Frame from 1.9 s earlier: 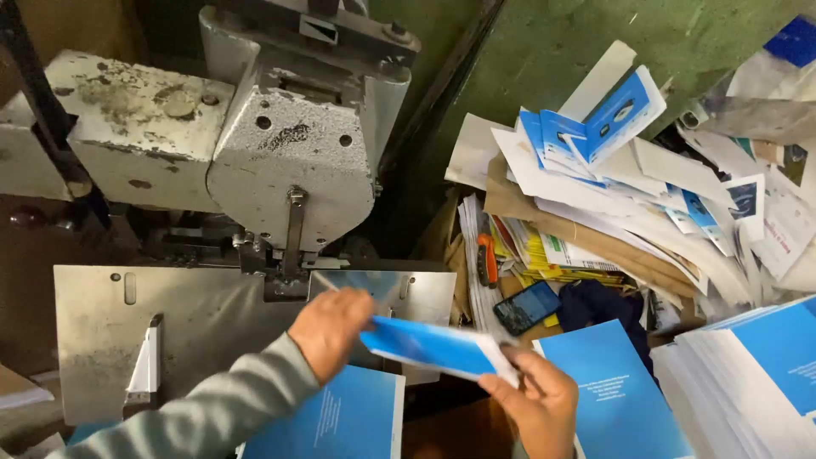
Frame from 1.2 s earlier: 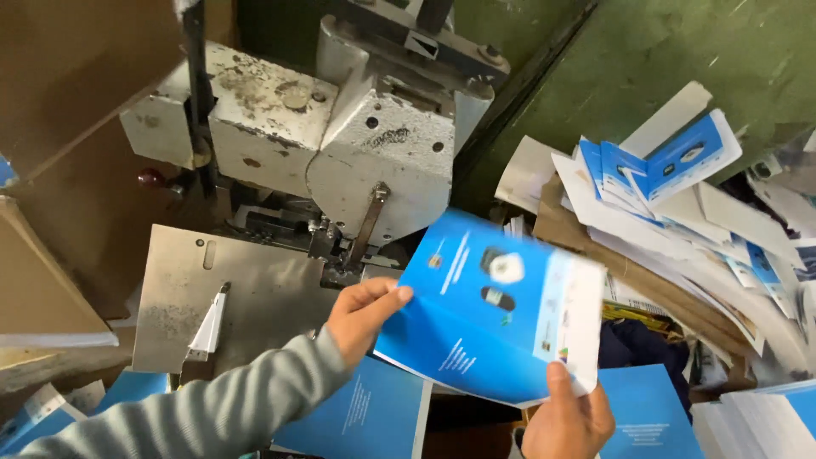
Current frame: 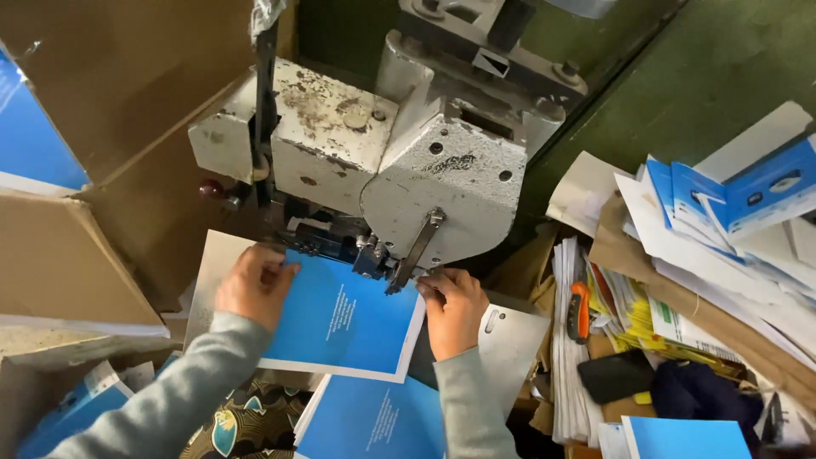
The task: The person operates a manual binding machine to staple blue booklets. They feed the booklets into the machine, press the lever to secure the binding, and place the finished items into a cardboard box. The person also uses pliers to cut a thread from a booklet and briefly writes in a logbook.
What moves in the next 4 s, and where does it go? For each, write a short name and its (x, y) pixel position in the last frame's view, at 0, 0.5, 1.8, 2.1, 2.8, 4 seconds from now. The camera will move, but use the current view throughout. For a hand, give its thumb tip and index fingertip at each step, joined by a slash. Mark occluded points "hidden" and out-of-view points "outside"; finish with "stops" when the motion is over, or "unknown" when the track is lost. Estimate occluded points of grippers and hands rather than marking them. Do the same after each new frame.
blue booklet: (347, 312) (385, 325) (480, 382) (452, 383) (379, 427) (422, 456)
blue booklet: (689, 440) (689, 440) (689, 440) (689, 440) (689, 440) outside
left hand: (298, 270)/(279, 264) (356, 305)/(342, 284) outside outside (342, 403)/(344, 336) (684, 454)/outside
right hand: (419, 284)/(424, 286) (423, 285)/(428, 280) (484, 397)/(466, 363) (479, 413)/(451, 449) (456, 438)/(479, 408) outside

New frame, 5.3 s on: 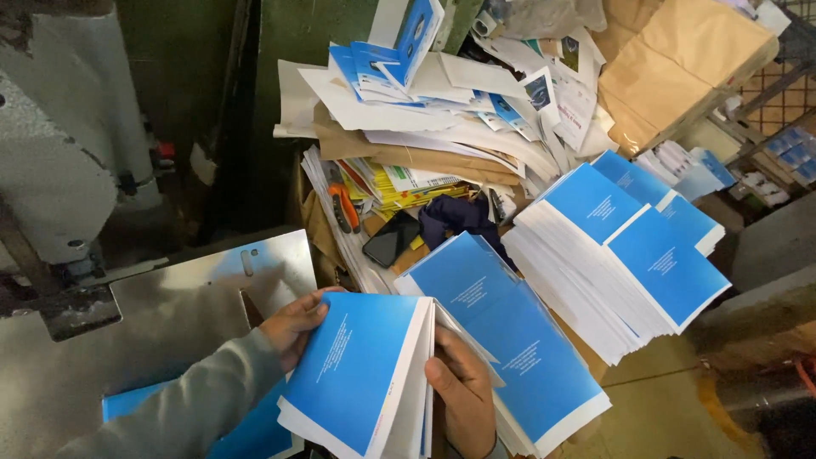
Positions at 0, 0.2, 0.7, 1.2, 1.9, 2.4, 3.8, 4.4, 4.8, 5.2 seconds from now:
blue booklet: (357, 370) (355, 369) (386, 371) (376, 350) (344, 329) (373, 305) (310, 294) (265, 321) (247, 311) (129, 349)
blue booklet: hidden (407, 399) (465, 373) (518, 329) (459, 309) stops
left hand: (331, 306)/(340, 291) (332, 312)/(344, 297) (322, 303)/(321, 305) (325, 281)/(322, 281) (287, 285)/(282, 278) (287, 311)/(286, 276) (247, 300)/(255, 287) (136, 305)/(138, 337) (158, 304)/(148, 335) outside
right hand: (433, 356)/(413, 319) (430, 356)/(417, 316) (436, 355)/(420, 331) (533, 352)/(524, 333) (520, 347)/(570, 331) (410, 339)/(422, 319) (262, 297)/(284, 263) (365, 283)/(379, 275) (316, 282)/(321, 275) (203, 274)/(205, 266)

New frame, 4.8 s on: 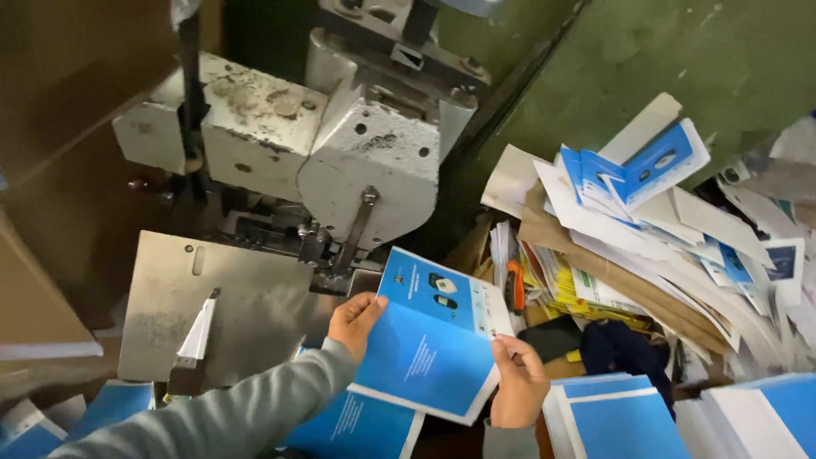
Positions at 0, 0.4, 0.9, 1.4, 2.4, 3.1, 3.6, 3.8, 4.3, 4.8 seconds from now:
blue booklet: (431, 334) (343, 317) (293, 311) (341, 320) (332, 415) (350, 425) stops
blue booklet: (625, 427) (625, 427) (625, 427) (625, 427) (625, 427) outside outside (668, 413) outside outside
left hand: (384, 296)/(369, 315) (282, 284)/(282, 282) (234, 256)/(215, 255) (306, 294)/(288, 283) (379, 402)/(395, 385) (554, 420)/(594, 428) (617, 413)/(630, 400) (567, 380)/(574, 368) outside/(595, 445) (552, 429)/(547, 429)
right hand: (498, 341)/(502, 337) (410, 288)/(414, 282) (365, 266)/(369, 269) (361, 268)/(364, 268) (399, 417)/(406, 381) outside outside outside/(680, 439) outside outside

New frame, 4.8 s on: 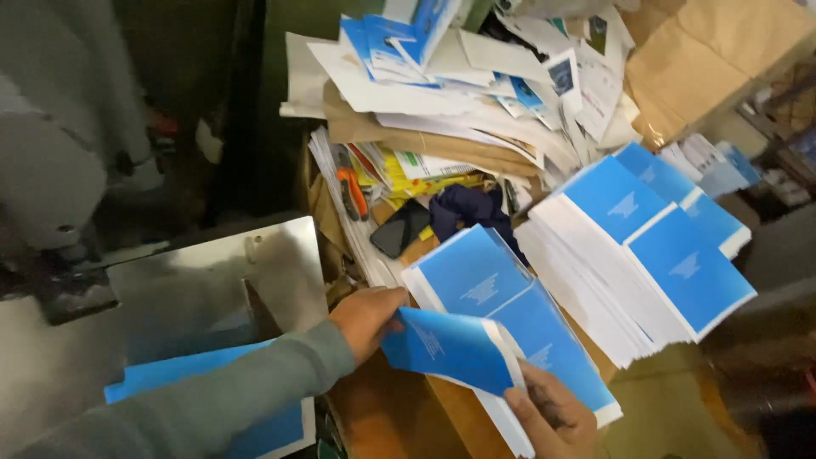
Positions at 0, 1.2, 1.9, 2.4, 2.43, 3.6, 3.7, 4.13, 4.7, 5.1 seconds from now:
blue booklet: (453, 351) (229, 288) (138, 316) (108, 322) (109, 322) (82, 331) (82, 333) (81, 333) outside outside
left hand: (403, 320)/(399, 322) (150, 294)/(146, 313) (56, 343)/(44, 347) outside/(3, 348) outside outside outside outside outside outside
right hand: (502, 386)/(507, 362) (301, 253)/(326, 243) (223, 245)/(233, 235) (208, 252)/(232, 244) (207, 252)/(230, 246) (181, 262)/(185, 247) (181, 262)/(186, 246) (184, 260)/(187, 245) (98, 279)/(111, 267) (97, 276)/(134, 252)

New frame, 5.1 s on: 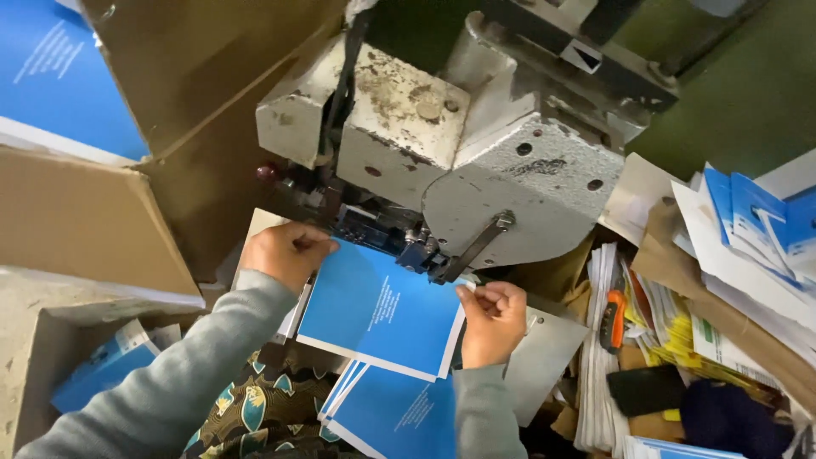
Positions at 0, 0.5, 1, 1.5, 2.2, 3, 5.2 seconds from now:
blue booklet: (383, 306) (382, 303) (383, 304) (385, 302) (433, 323) (457, 386) hidden
left hand: (331, 248)/(327, 240) (329, 246)/(327, 243) (335, 246)/(326, 237) (339, 261)/(326, 250) (394, 300)/(396, 278) (391, 423)/(403, 417) unknown
right hand: (456, 286)/(487, 286) (456, 286)/(481, 285) (462, 273)/(466, 278) (464, 275)/(466, 285) (472, 280)/(472, 284) (496, 395)/(483, 383) unknown

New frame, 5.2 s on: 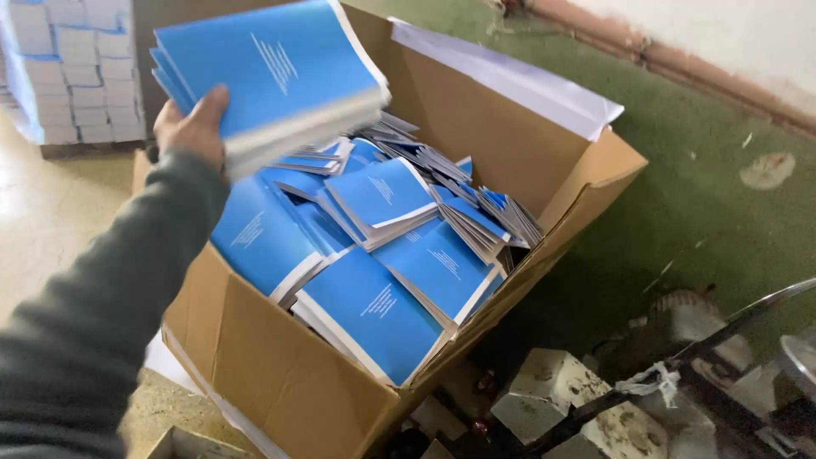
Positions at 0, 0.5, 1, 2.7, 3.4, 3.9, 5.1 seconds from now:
stack of blue booklets: (270, 83) (252, 141) hidden hidden hidden hidden hidden
left hand: (220, 90)/(214, 88) (314, 158)/(296, 159) (658, 435)/(677, 424) outside outside outside outside

